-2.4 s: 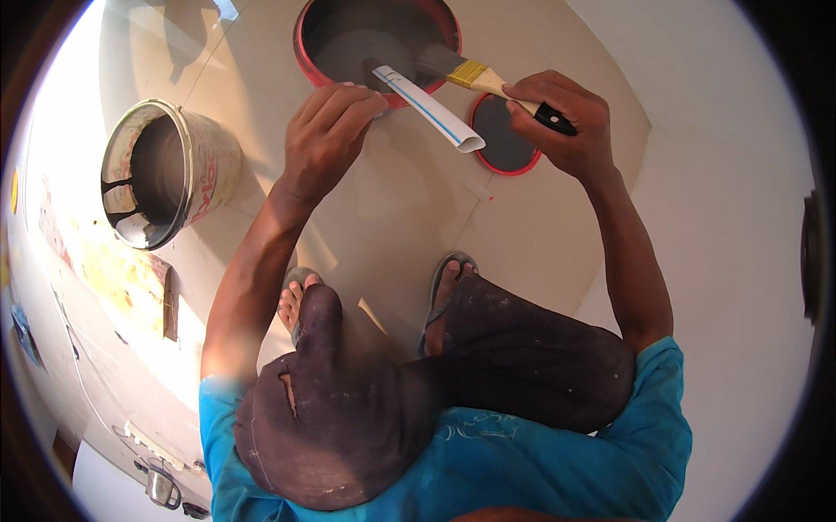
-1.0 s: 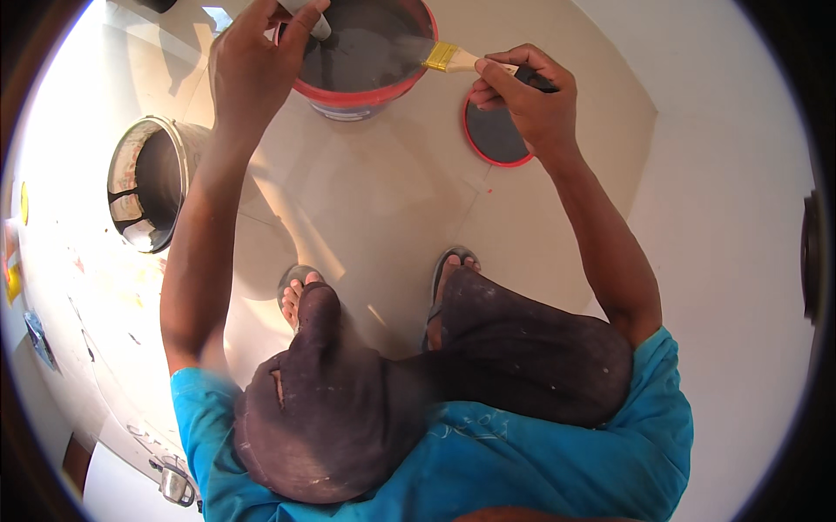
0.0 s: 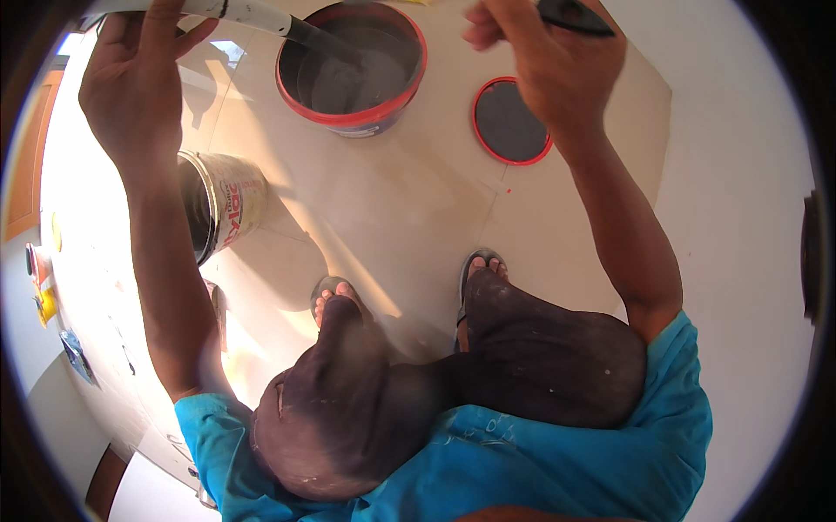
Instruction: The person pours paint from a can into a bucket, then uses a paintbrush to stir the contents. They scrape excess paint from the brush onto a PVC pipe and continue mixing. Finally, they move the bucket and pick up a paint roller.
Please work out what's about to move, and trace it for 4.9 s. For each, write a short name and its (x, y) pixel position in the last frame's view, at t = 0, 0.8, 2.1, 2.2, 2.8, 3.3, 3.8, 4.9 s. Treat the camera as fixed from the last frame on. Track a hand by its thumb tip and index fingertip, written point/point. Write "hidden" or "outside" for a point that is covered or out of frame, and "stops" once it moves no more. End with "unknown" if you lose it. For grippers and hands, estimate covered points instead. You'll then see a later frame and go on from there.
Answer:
wooden paintbrush with black-tipped handle: (503, 4) (409, 19) (418, 58) (436, 54) (468, 67) (478, 73) (490, 54) (423, 27)
white PVC pipe: (255, 16) (218, 12) (203, 35) (210, 41) hidden hidden hidden (197, 52)
left hand: outside outside (111, 43)/(105, 49) (119, 37)/(112, 41) (121, 33)/(122, 25) (120, 26)/(124, 19) (121, 33)/(121, 30) (98, 68)/(109, 50)
right hand: outside (403, 23)/outside (418, 62)/(424, 52) (437, 54)/(444, 52) (469, 59)/(478, 68) (483, 61)/(494, 72) (496, 51)/(502, 51) (434, 38)/(434, 15)

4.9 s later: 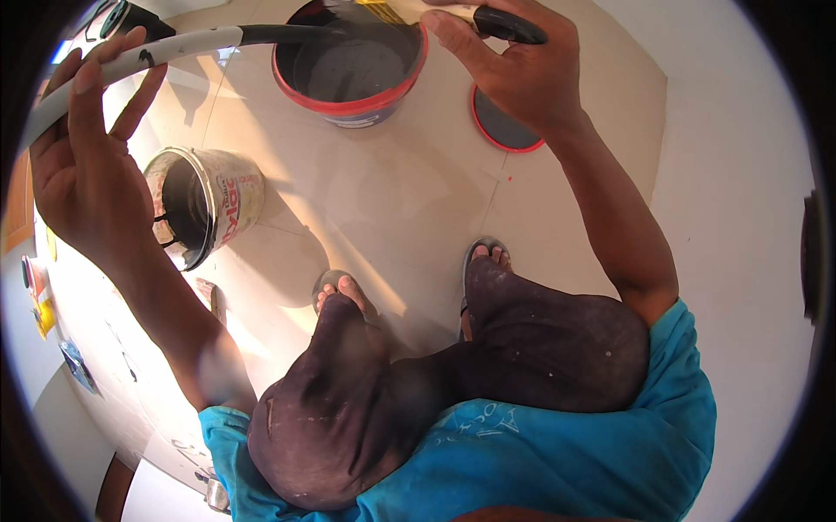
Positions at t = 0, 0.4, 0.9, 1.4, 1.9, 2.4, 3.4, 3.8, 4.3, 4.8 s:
wooden paintbrush with black-tipped handle: (425, 13) (383, 41) (410, 31) (382, 59) (389, 58) (415, 50) (478, 59) (473, 51) (462, 90) (470, 73)
white PVC pipe: (189, 44) (193, 49) (186, 83) (192, 88) (210, 109) (217, 116) (207, 109) (200, 111) (199, 106) (205, 106)
left hand: (86, 66)/(98, 47) (83, 90)/(113, 57) (86, 150)/(74, 121) (92, 161)/(75, 140) (119, 181)/(96, 208) (124, 210)/(100, 255) (124, 189)/(96, 233) (120, 189)/(90, 231) (113, 180)/(91, 218) (116, 189)/(92, 223)
right hand: (436, 24)/(434, 2) (396, 53)/(397, 18) (411, 47)/(414, 25) (385, 86)/(386, 63) (398, 84)/(400, 58) (419, 57)/(420, 44) (485, 50)/(491, 57) (486, 68)/(480, 56) (481, 115)/(467, 98) (480, 104)/(476, 86)

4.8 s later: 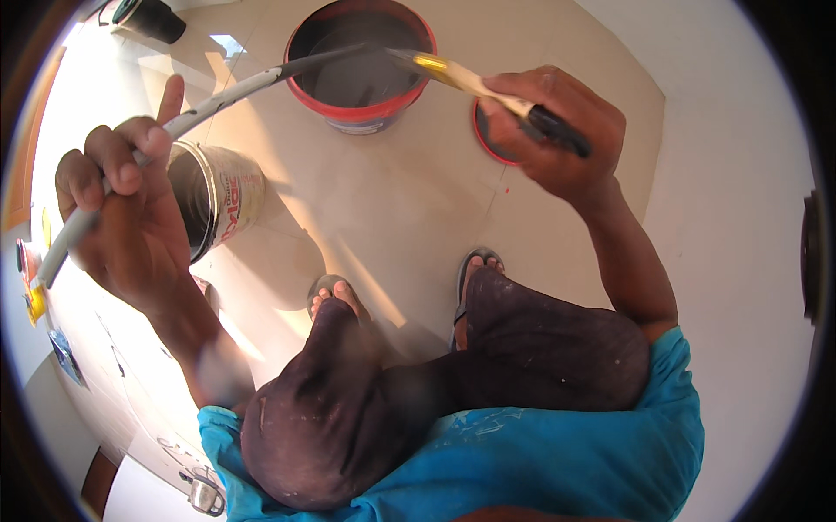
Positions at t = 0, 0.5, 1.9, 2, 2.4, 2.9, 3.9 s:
wooden paintbrush with black-tipped handle: (481, 87) (410, 83) (504, 41) (494, 35) (471, 30) (473, 33) (488, 96)
white PVC pipe: (225, 98) (216, 134) (189, 117) (189, 115) (183, 112) (184, 117) (99, 262)
left hand: (128, 171)/(101, 202) (116, 227)/(112, 278) (96, 211)/(87, 201) (95, 207)/(86, 199) (98, 200)/(91, 196) (111, 203)/(104, 193) (55, 383)/(47, 370)
right hand: (488, 118)/(486, 100) (422, 116)/(417, 94) (517, 39)/(515, 38) (503, 31)/(504, 29) (493, 22)/(478, 27) (504, 28)/(485, 30) (514, 109)/(508, 95)

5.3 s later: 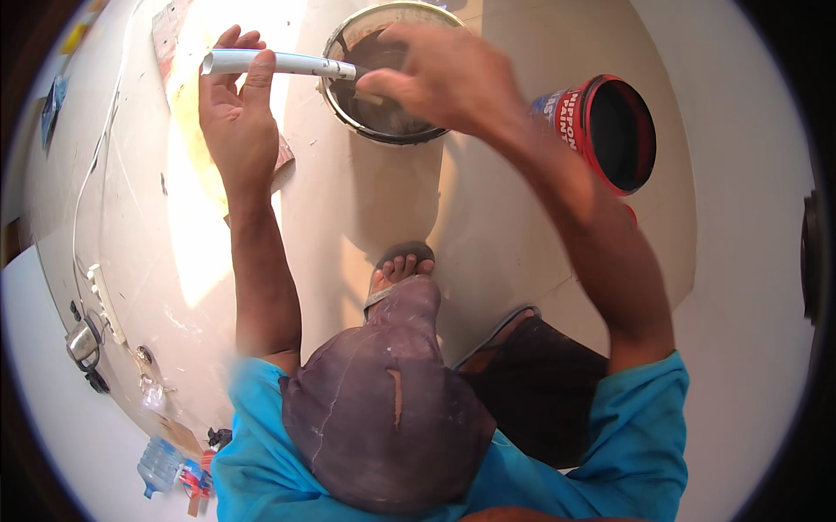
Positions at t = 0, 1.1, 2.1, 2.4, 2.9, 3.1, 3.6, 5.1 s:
red paint can lid: (627, 215) (601, 221) (627, 139) (618, 133) (596, 141) (594, 151) (603, 148) (589, 156)
red and blue paint can: (594, 130) (594, 130) (594, 130) (594, 130) (594, 130) (600, 141) (601, 140) (565, 143)
left hand: (265, 51)/(239, 30) (506, 221)/(506, 203) (516, 242)/(527, 224) (543, 225)/(551, 207) (590, 61)/(577, 52) (582, 61)/(570, 79) (559, 75)/(554, 98) (553, 198)/(555, 199)
right hand: (378, 75)/(396, 55) (619, 250)/(612, 249) (610, 185)/(621, 178) (603, 185)/(615, 180) (604, 52)/(610, 71) (588, 66)/(587, 78) (589, 80)/(591, 96) (624, 143)/(617, 148)

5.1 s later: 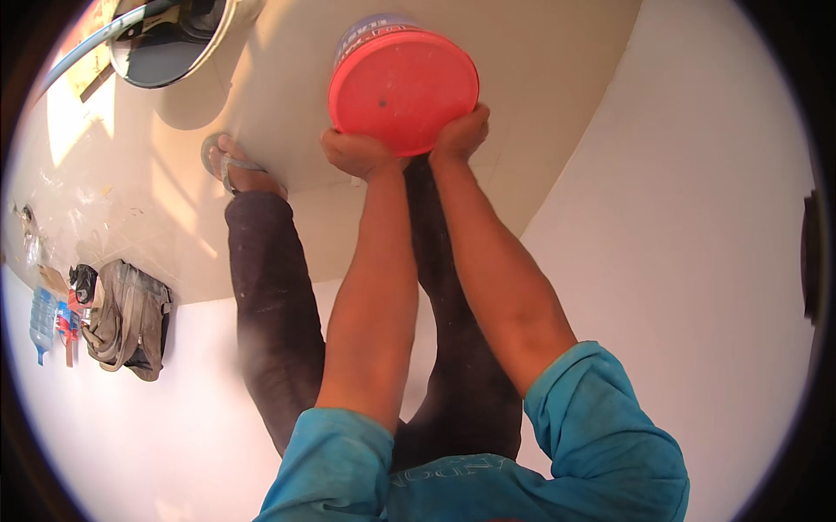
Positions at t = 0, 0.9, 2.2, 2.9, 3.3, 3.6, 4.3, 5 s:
white PVC pipe: (120, 23) (120, 23) (120, 23) (141, 16) (167, 69) (151, 91) stops
red paint can lid: (402, 94) (395, 99) (619, 11) (635, 4) stops
red and blue paint can: (392, 68) (391, 72) outside outside stops
left hand: (324, 123)/(343, 118) (321, 45)/(326, 59) (228, 176)/(229, 171) (127, 29)/(128, 10) (194, 136)/(169, 89) (194, 156)/(168, 116) (151, 65)/(151, 58) unknown
right hand: (469, 99)/(461, 98) (464, 39)/(452, 50) (640, 21)/(637, 34) (368, 13)/(362, 4) (179, 20)/(184, 10) (175, 19)/(178, 5) (195, 15)/outside unknown

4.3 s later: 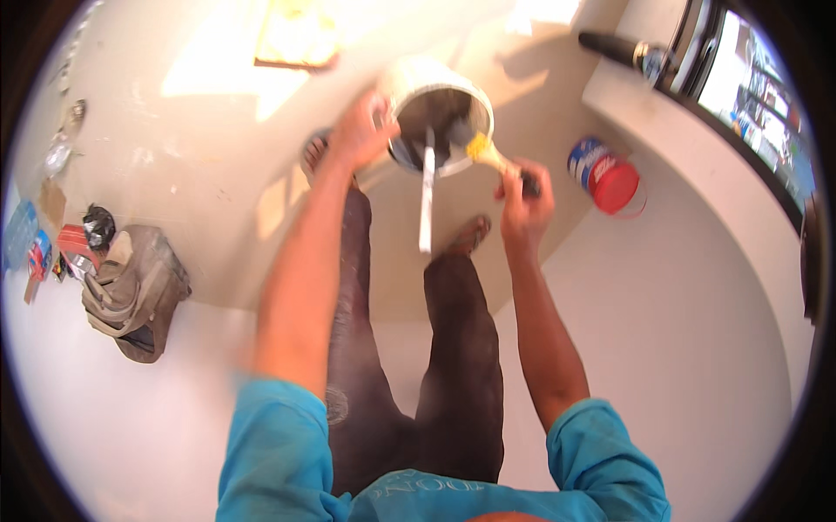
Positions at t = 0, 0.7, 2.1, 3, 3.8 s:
left hand: (395, 124)/(382, 111) (95, 44)/(90, 70) unknown

